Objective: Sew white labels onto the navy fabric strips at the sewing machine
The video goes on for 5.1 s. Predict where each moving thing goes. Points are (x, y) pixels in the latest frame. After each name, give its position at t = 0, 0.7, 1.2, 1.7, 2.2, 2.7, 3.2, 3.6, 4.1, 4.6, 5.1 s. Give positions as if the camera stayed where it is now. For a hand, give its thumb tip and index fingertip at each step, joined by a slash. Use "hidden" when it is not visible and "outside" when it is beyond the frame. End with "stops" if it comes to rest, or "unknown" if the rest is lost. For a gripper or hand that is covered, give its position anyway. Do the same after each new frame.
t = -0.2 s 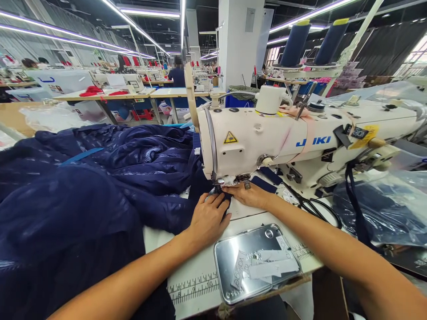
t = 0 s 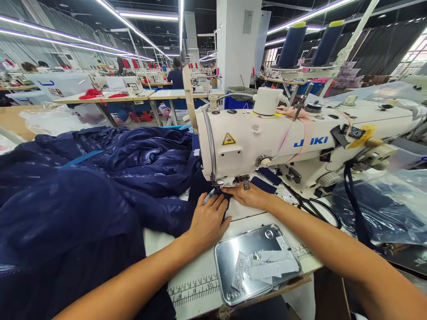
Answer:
bundle of navy garments: (101, 192) (105, 186) (102, 187) (104, 186) (110, 183) (105, 187) (94, 196) (97, 190) (97, 199) (99, 196) (95, 199)
left hand: (229, 216)/(229, 203) (208, 204)/(215, 200) (207, 206)/(219, 204) (202, 210)/(218, 204) (199, 205)/(217, 199) (203, 197)/(214, 194) (205, 196)/(211, 189) (206, 194)/(209, 190) (206, 190)/(211, 189) (205, 189)/(212, 185) (192, 206)/(199, 200)
right hand: (232, 193)/(220, 191) (227, 206)/(219, 200) (229, 206)/(221, 204) (228, 207)/(221, 203) (226, 211)/(219, 198) (225, 205)/(221, 191) (233, 208)/(233, 200) (235, 202)/(233, 204) (231, 204)/(228, 204) (229, 202)/(227, 202) (236, 196)/(231, 192)

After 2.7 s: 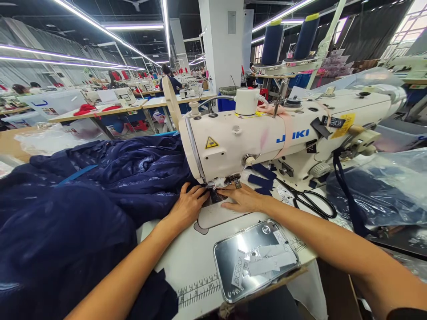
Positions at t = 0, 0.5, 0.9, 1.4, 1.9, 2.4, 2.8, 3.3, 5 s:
bundle of navy garments: (97, 203) (87, 212) (91, 205) (92, 214) (94, 211) (87, 215) (64, 261) outside (84, 204)
left hand: (200, 201)/(210, 197) (201, 199)/(207, 193) (202, 197)/(206, 193) (202, 194)/(207, 192) (201, 193)/(209, 188) (188, 211)/(195, 204) (8, 295)/(2, 304) (73, 277)/(75, 260) (124, 290)/(144, 263)
right hand: (222, 206)/(217, 193) (230, 208)/(229, 201) (231, 203)/(230, 205) (227, 205)/(225, 205) (225, 203)/(224, 203) (232, 196)/(228, 192) (237, 201)/(228, 199) (182, 272)/(171, 272) (155, 215)/(157, 202)

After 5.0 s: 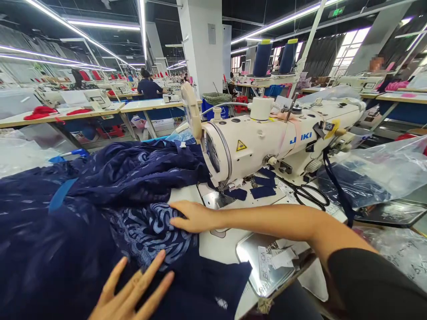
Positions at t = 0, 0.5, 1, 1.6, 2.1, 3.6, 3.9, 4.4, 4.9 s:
bundle of navy garments: (103, 218) (93, 248) (117, 252) (106, 245) (92, 251) (92, 247) (104, 225) (113, 228) (91, 243)
white label: hidden hidden hidden (265, 263) (272, 237) (249, 219) (217, 207) (231, 198) hidden
small navy fabric strip: (263, 192) (263, 192) (263, 192) (263, 192) (263, 192) (263, 192) (259, 190) (255, 191) (244, 196)
left hand: (150, 313)/(172, 277) outside/(212, 291) (237, 214)/(236, 227) (236, 210)/(232, 224) (258, 212)/(250, 214) (260, 218)/(253, 216) (226, 206)/(218, 205) (240, 206)/(238, 212) (230, 216)/(228, 220)
right hand: (171, 223)/(168, 210) (242, 231)/(241, 230) (274, 209)/(276, 214) (271, 256)/(268, 255) (276, 223)/(269, 222) (246, 210)/(250, 212) (264, 200)/(262, 197) (272, 191)/(269, 193) (256, 187)/(246, 189)

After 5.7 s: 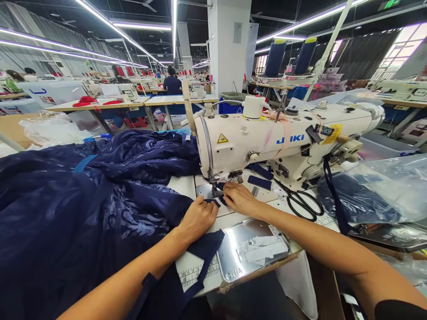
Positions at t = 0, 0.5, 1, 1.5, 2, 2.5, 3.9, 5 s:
small navy fabric strip: (222, 188) (218, 193) (218, 195) (217, 194) (218, 192) (218, 191) (217, 187) (212, 190)
left hand: (212, 206)/(214, 206) (217, 204)/(218, 203) (217, 204)/(217, 207) (204, 218)/(207, 219) (212, 214)/(217, 212) (216, 206)/(219, 206) (220, 200)/(222, 197) (204, 199)/(210, 193)
right hand: (225, 197)/(225, 200) (223, 197)/(224, 202) (225, 205)/(220, 206) (227, 203)/(220, 204) (229, 201)/(219, 199) (229, 196)/(219, 194) (227, 191)/(218, 189) (223, 202)/(216, 199)

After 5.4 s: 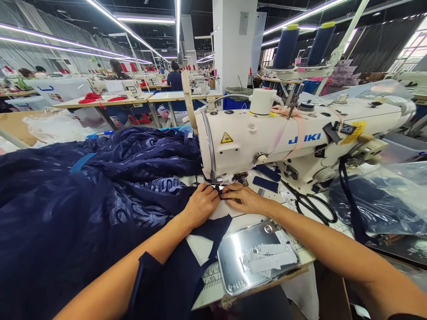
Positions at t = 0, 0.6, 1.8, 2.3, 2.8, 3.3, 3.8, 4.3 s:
small navy fabric strip: hidden hidden hidden hidden (231, 199) (227, 198) (224, 198) (229, 189)
left hand: (218, 198)/(215, 203) (210, 204)/(218, 202) (205, 199)/(217, 194) (207, 197)/(206, 195) (206, 194)/(211, 188) (208, 191)/(211, 188) (210, 189)/(211, 185) (214, 215)/(209, 212)
right hand: (228, 201)/(219, 200) (227, 204)/(222, 202) (226, 202)/(220, 193) (222, 203)/(222, 185) (229, 208)/(229, 200) (223, 211)/(225, 199) (220, 209)/(223, 197) (232, 197)/(228, 187)

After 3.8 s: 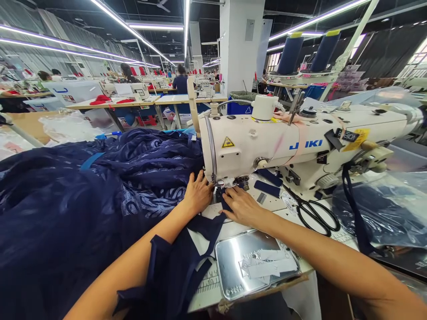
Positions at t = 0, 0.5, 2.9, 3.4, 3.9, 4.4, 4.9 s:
bundle of navy garments: (107, 199) (112, 192) hidden hidden (175, 200) (120, 207) (104, 210)
white label: hidden hidden hidden hidden hidden (250, 257) (213, 212)
small navy fabric strip: (225, 200) (230, 192) (233, 188) stops
left hand: (212, 191)/(213, 187) (214, 217)/(210, 214) unknown
right hand: (220, 212)/(224, 199) (233, 200)/(229, 190) outside outside (321, 316)/(311, 317) (260, 269)/(260, 268) (256, 244)/(264, 246)

